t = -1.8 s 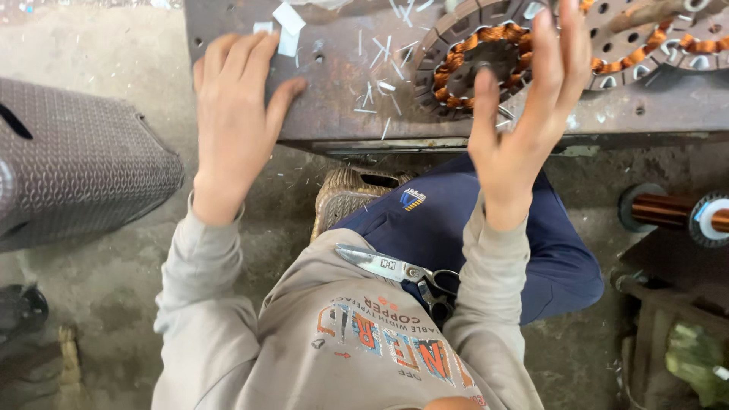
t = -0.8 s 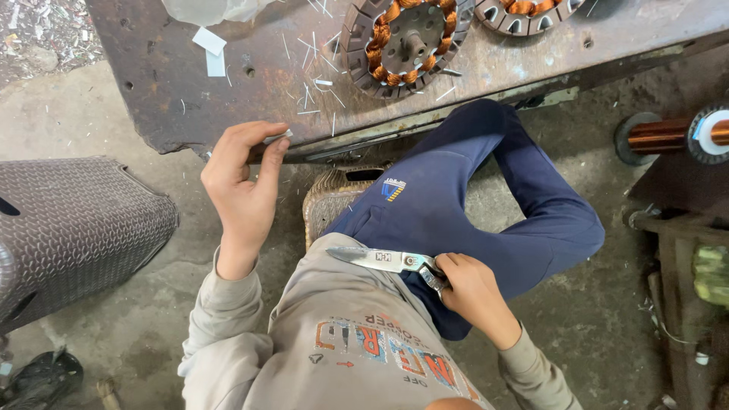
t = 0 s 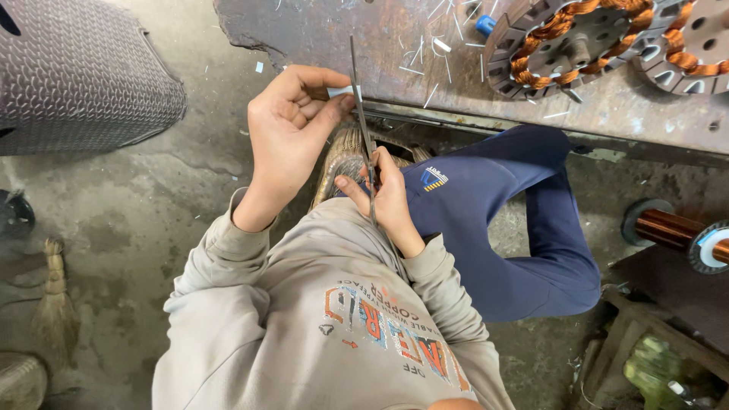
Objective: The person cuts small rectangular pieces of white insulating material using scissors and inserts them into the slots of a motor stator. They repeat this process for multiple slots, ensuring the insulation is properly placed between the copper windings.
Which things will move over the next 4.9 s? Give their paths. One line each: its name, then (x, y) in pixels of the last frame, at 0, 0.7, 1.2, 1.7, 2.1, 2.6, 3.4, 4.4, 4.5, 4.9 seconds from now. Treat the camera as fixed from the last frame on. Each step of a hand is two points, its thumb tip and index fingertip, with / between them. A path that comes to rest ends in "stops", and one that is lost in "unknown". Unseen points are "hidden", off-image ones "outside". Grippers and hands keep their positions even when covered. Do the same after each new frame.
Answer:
small white insulation piece: (344, 92) (347, 101) (360, 94) (365, 94) (346, 82) (347, 85) (333, 49) stops
small white insulation piece: outside outside outside hidden hidden hidden outside (360, 87) stops
left hand: (342, 99)/(339, 78) (346, 107)/(343, 91) (343, 116)/(342, 95) (351, 104)/(344, 100) (336, 93)/(338, 80) (340, 96)/(338, 81) (337, 22)/(337, 1) (361, 94)/(360, 74) stops

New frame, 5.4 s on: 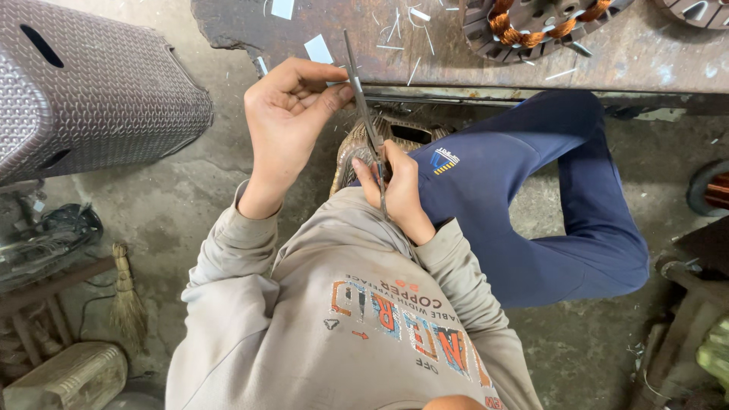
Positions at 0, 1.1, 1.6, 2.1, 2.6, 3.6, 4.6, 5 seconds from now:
large metal scissors: (371, 134) (398, 141) (405, 143) (390, 142) (387, 150) (390, 154) (300, 236) (357, 123)
small white insulation piece: (341, 77) (370, 108) (360, 108) (320, 49) (343, 51) hidden hidden hidden
small white insulation piece: (282, 8) (282, 8) (282, 8) (282, 8) (282, 8) (304, 5) (155, 59) (170, 107)
left hand: (340, 88)/(338, 72) (376, 118)/(369, 101) (364, 110)/(355, 100) (334, 59)/(311, 42) (346, 57)/(334, 34) (330, 105)/(299, 5) (149, 74)/(138, 69) (146, 122)/(135, 108)
right hand: (355, 160)/(378, 169) (386, 169)/(415, 180) (389, 173)/(412, 180) (365, 177)/(390, 175) (358, 179)/(374, 171) (363, 180)/(379, 177) (334, 237)/(361, 271) (349, 152)/(352, 186)

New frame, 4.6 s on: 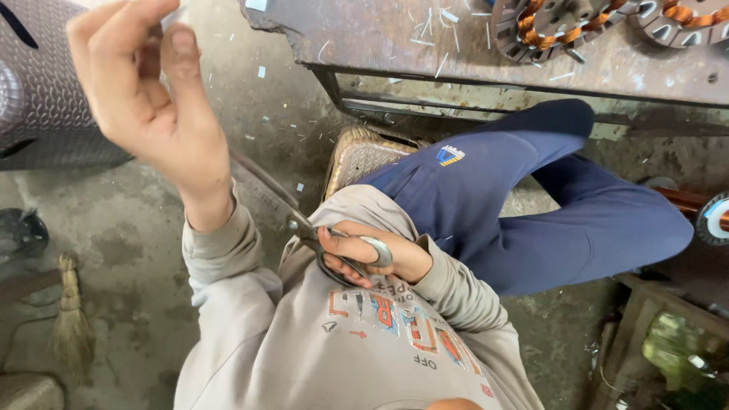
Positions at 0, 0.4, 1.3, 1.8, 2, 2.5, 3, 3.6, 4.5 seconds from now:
large metal scissors: (296, 223) (363, 116) (391, 130) (409, 149) (402, 150) (389, 160) (384, 162) (384, 160) (379, 156)
small white insulation piece: (173, 18) (180, 71) (357, 63) (359, 64) (358, 68) (413, 45) (405, 61) (398, 72) (356, 37)
left hand: (183, 25)/(172, 18) (166, 77)/(155, 61) (367, 73)/(362, 53) (388, 73)/(380, 44) (379, 73)/(372, 51) (405, 59)/(405, 33) (406, 60)/(410, 40) (402, 55)/(412, 43) (389, 48)/(389, 5)
right hand: (333, 226)/(354, 264) (353, 142)/(349, 178) (362, 167)/(391, 163) (374, 181)/(386, 172) (369, 185)/(381, 177) (364, 202)/(371, 204) (354, 200)/(367, 197) (349, 186)/(371, 190) (349, 188)/(358, 190)

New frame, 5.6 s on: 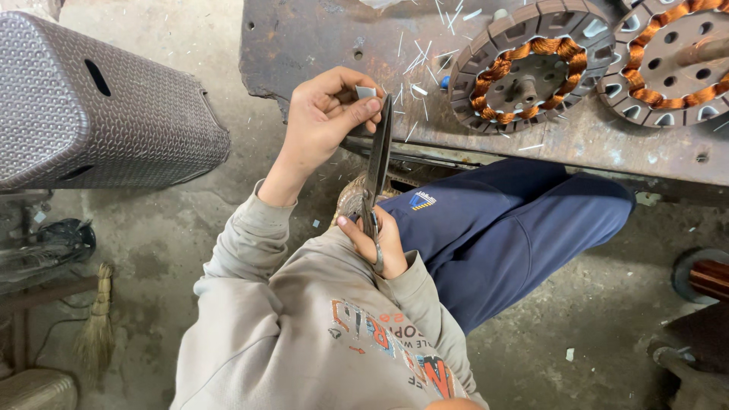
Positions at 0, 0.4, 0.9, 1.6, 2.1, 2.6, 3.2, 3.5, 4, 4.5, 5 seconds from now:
large metal scissors: (371, 191) (371, 190) (370, 194) (369, 194) (371, 196) (371, 197) (375, 189) (427, 270) (416, 265) stops
small white insulation piece: (366, 93) (378, 90) (388, 99) (390, 104) (395, 105) (393, 109) (382, 92) (367, 121) (400, 137) (371, 132) (385, 125)
left hand: (375, 103)/(377, 90) (380, 92)/(381, 72) (384, 102)/(386, 85) (384, 106)/(385, 94) (389, 111)/(391, 98) (388, 113)/(391, 100) (377, 91)/(378, 71) (367, 125)/(362, 106) (385, 156)/(391, 136) (358, 139)/(363, 121) (383, 131)/(378, 131)
right hand: (338, 217)/(353, 226) (348, 223)/(353, 225) (346, 219)/(356, 224) (341, 217)/(347, 216) (339, 217)/(348, 212) (344, 218)/(356, 223) (347, 223)/(363, 230) (426, 300)/(452, 290) (411, 160)/(418, 151) (382, 138)/(389, 124) (395, 127)/(397, 117)

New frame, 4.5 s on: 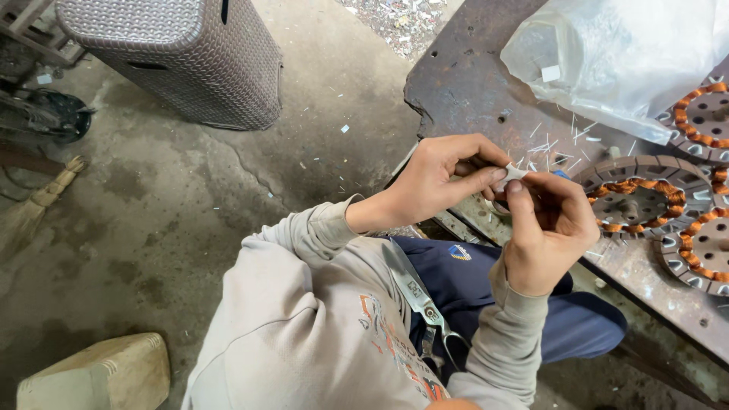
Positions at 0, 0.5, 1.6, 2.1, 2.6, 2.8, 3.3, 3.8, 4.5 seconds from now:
small white insulation piece: (509, 177) (504, 176) (521, 172) hidden hidden hidden hidden hidden outside
left hand: (495, 175)/(506, 165) (496, 180)/(491, 178) (514, 166)/(523, 158) (515, 172)/(527, 163) (504, 175)/(517, 163) (496, 176)/(508, 167) (491, 173)/(514, 155) (499, 173)/(524, 152) (632, 181)/(666, 146)
right hand: (516, 185)/(530, 178) (513, 182)/(520, 176) (518, 180)/(532, 171) (521, 179)/(534, 174) (519, 179)/(532, 174) (519, 178)/(530, 172) (511, 174)/(522, 177) (515, 180)/(526, 168) (715, 217)/outside

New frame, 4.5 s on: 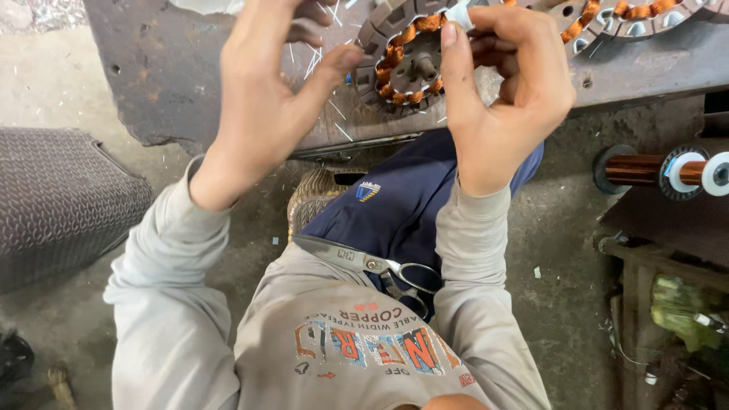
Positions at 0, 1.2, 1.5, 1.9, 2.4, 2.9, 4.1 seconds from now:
motor stator with copper windings: (419, 57) (426, 37) (426, 33) (426, 34) (434, 35) (435, 91) (430, 103)
small white insulation piece: (459, 15) outside (440, 3) outside outside (446, 80) (444, 91)
left hand: (351, 65)/(331, 11) (412, 59)/outside (428, 22)/outside (419, 7)/outside (418, 7)/outside (437, 105)/(425, 57) (427, 128)/(427, 71)
right hand: (439, 36)/(459, 28) (438, 11)/outside (453, 1)/outside outside outside (451, 95)/(481, 57) (440, 107)/(465, 77)

